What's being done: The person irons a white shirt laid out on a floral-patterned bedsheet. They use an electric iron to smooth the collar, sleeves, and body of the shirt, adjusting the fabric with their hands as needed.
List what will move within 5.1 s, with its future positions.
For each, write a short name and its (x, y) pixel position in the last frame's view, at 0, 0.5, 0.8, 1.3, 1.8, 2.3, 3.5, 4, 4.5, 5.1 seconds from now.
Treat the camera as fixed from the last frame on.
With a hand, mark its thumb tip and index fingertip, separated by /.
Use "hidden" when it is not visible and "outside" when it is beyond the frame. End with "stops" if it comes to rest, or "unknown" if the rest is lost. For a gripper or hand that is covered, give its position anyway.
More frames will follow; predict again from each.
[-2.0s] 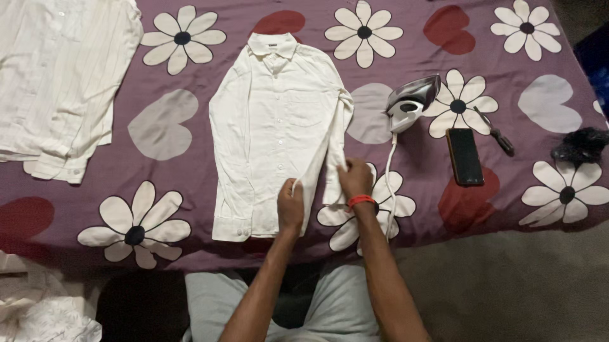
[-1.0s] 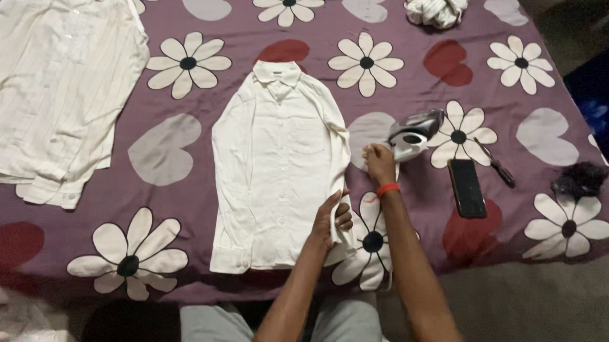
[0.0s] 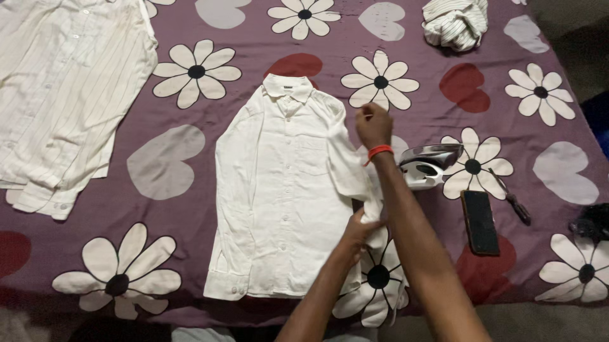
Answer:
plain white shirt: (286, 187) (293, 191) (291, 196) (294, 191) (295, 184) (289, 186) (293, 182) (306, 178) (300, 181) (293, 191)
left hand: (384, 220)/(376, 206) (363, 233)/(379, 235) (358, 243)/(345, 228) (353, 240)/(368, 232) (383, 304)/(383, 315) (322, 173)/(313, 158) (331, 185)/(311, 163) (356, 252)/(344, 235) (326, 171)/(325, 154) (328, 159)/(328, 140)
right hand: (356, 115)/(358, 115) (353, 144)/(364, 139) (375, 134)/(379, 128) (334, 125)/(337, 117) (349, 163)/(358, 160) (338, 139)/(347, 138) (341, 147)/(352, 133) (346, 236)/(352, 211) (350, 249)/(359, 230) (343, 204)/(344, 195)

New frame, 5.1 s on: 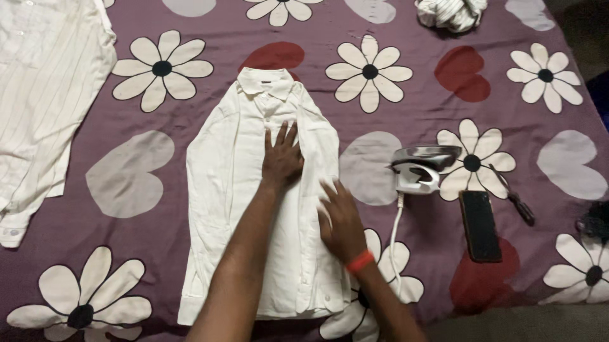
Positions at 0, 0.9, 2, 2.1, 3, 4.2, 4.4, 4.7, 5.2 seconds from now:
plain white shirt: (265, 195) (271, 203) (280, 241) (264, 219) stops
white electric iron: (422, 169) (422, 169) (422, 169) (422, 169) (408, 241) (331, 294) (328, 293) (352, 302) (356, 295)
left hand: (306, 155)/(306, 134) (301, 146)/(295, 126) (331, 287)/(325, 258) (334, 293)/(330, 260) (336, 282)/(332, 254) (314, 287)/(320, 263) (313, 284)/(316, 260) (326, 298)/(321, 262) (328, 298)/(323, 266)
right hand: (320, 213)/(321, 203) (309, 157)/(316, 141) (354, 316)/(356, 294) (378, 288)/(382, 271) (420, 220)/(416, 231) (338, 274)/(336, 282) (333, 276)/(327, 278) (360, 288)/(358, 297) (363, 277)/(360, 286)

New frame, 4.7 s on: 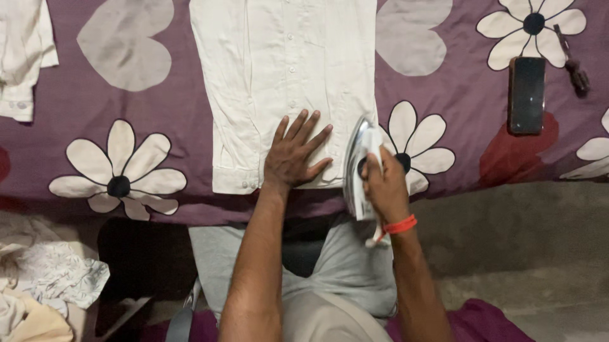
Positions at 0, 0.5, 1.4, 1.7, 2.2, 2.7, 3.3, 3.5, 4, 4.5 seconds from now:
white electric iron: (363, 168) (366, 161) (357, 112) (347, 114) (346, 73) (354, 64) (360, 75) (358, 59) (363, 12) outside
left hand: (329, 161)/(330, 127) (330, 161)/(330, 131) (322, 145)/(320, 112) (324, 149)/(318, 110) (325, 146)/(320, 106) (324, 143)/(320, 104) (332, 79)/(336, 49) (326, 80)/(331, 49) (324, 76)/(329, 43) (321, 73)/(318, 35)
right hand: (370, 155)/(364, 164) (373, 146)/(368, 153) (371, 84)/(363, 91) (353, 96)/(349, 91) (353, 44)/(348, 52) (359, 33)/(354, 41) (371, 48)/(365, 45) (372, 36)/(364, 36) outside outside

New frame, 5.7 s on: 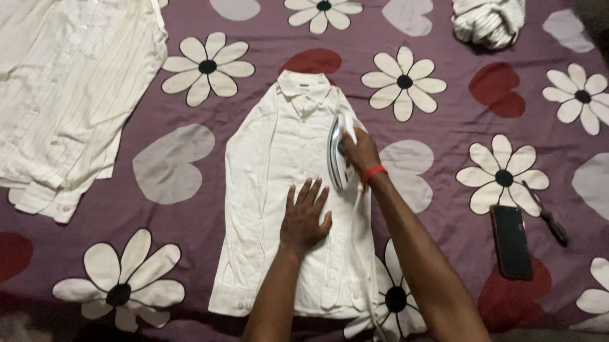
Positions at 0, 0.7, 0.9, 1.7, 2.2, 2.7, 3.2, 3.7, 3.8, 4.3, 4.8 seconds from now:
white electric iron: (341, 150) (352, 123) (349, 115) (332, 142) (323, 129) (320, 135) (321, 127) (352, 136) (352, 132) (357, 119) (361, 127)
left hand: (329, 213)/(326, 186) (329, 206)/(325, 177) (322, 151)/(324, 128) (310, 97)/(308, 77) (309, 101)/(304, 77) (306, 95)/(302, 77) (311, 86)/(309, 78) (310, 85)/(308, 78) (310, 85)/(308, 78) (317, 88)/(311, 77) (317, 93)/(310, 81)
right hand: (344, 131)/(342, 137) (355, 96)/(353, 107) (353, 90)/(351, 102) (337, 119)/(333, 125) (326, 107)/(323, 117) (322, 113)/(319, 122) (324, 104)/(321, 113) (357, 114)/(350, 119) (359, 113)/(352, 118) (363, 97)/(360, 108) (367, 105)/(363, 113)

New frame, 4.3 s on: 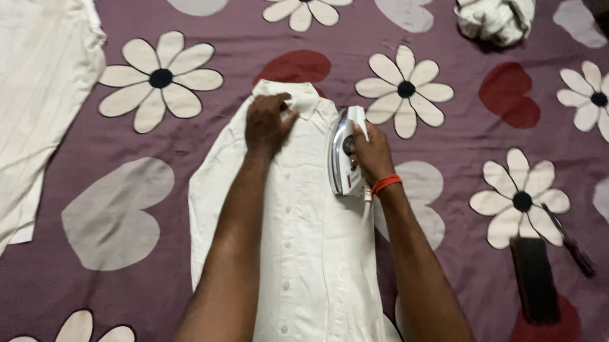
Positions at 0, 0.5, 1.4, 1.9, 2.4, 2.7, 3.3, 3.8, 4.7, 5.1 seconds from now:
white electric iron: (346, 152) (351, 163) (348, 152) (345, 152) (341, 141) (345, 151) (359, 177) (348, 198) (352, 227) (345, 210)
left hand: (297, 112)/(289, 98) (296, 117)/(287, 102) (302, 123)/(294, 110) (304, 122)/(295, 109) (289, 194)/(283, 158) (189, 255)/(160, 230) (195, 266)/(169, 239) (198, 267)/(172, 241) (210, 266)/(183, 239) (250, 284)/(239, 248)
right hand: (353, 126)/(350, 139) (359, 137)/(353, 145) (353, 125)/(349, 139) (350, 124)/(346, 138) (347, 109)/(344, 125) (352, 121)/(348, 136) (369, 148)/(365, 163) (355, 167)/(355, 180) (359, 194)/(358, 214) (352, 177)/(350, 198)

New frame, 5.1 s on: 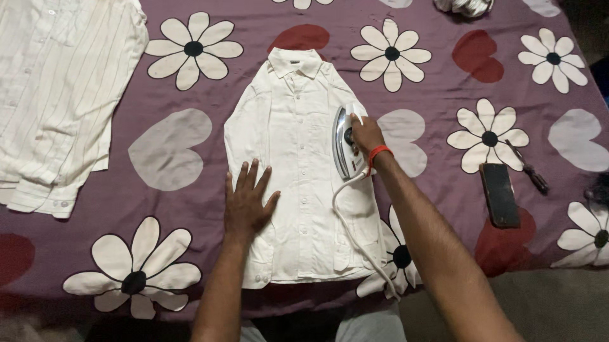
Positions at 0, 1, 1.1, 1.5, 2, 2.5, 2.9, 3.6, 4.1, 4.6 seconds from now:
white electric iron: (347, 143) (349, 132) (351, 139) (397, 219) (352, 219) (342, 224) (347, 208) (340, 224) (320, 250) (314, 258)
left hand: (278, 194)/(268, 167) (274, 193)/(268, 167) (277, 193)/(270, 168) (279, 194)/(271, 171) (274, 195)/(266, 171) (276, 206)/(258, 180) (276, 215)/(255, 189) (274, 215)/(254, 189) (271, 213)/(252, 186) (272, 212)/(251, 184)
right hand: (352, 114)/(351, 133) (356, 104)/(353, 121) (359, 110)/(356, 125) (407, 193)/(404, 211) (357, 202)/(353, 208) (347, 197)/(347, 209) (355, 183)/(350, 191) (342, 200)/(342, 212) (323, 232)/(319, 238) (319, 238)/(317, 244)

